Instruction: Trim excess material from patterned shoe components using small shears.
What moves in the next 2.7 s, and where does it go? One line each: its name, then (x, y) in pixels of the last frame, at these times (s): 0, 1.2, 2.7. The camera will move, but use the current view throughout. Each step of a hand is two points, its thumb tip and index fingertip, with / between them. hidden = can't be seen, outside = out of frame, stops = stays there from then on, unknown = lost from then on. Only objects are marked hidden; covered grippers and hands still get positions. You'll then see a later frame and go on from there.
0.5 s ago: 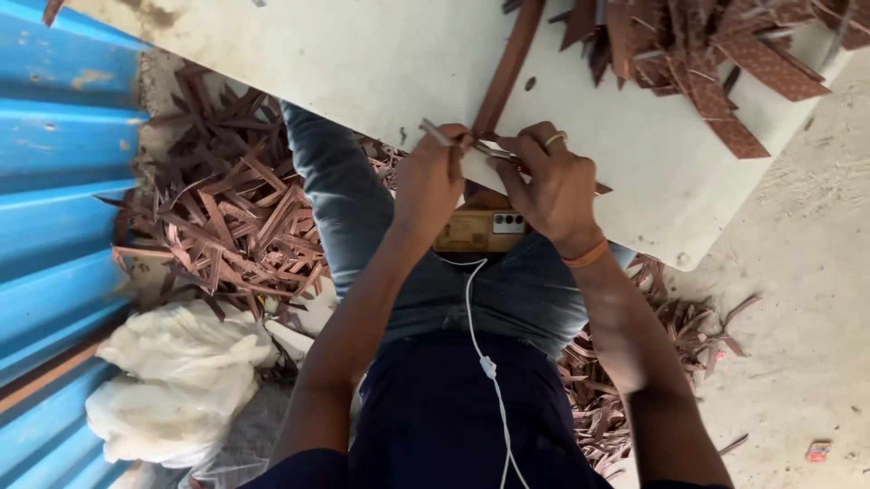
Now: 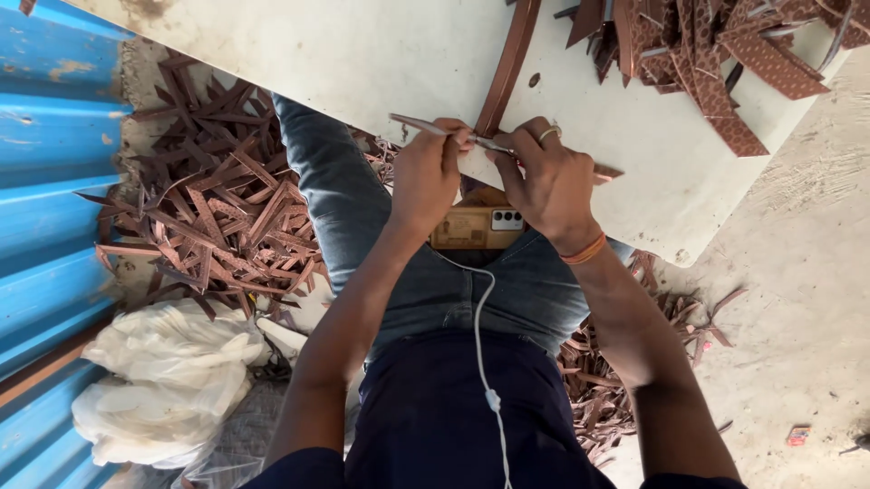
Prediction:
small metal shears: (495, 147) (500, 141) (351, 258)
left hand: (460, 130)/(463, 129) (452, 125)/(457, 128) (383, 170)/(390, 167)
right hand: (495, 149)/(504, 144) (493, 143)/(507, 127) (353, 248)/(321, 212)

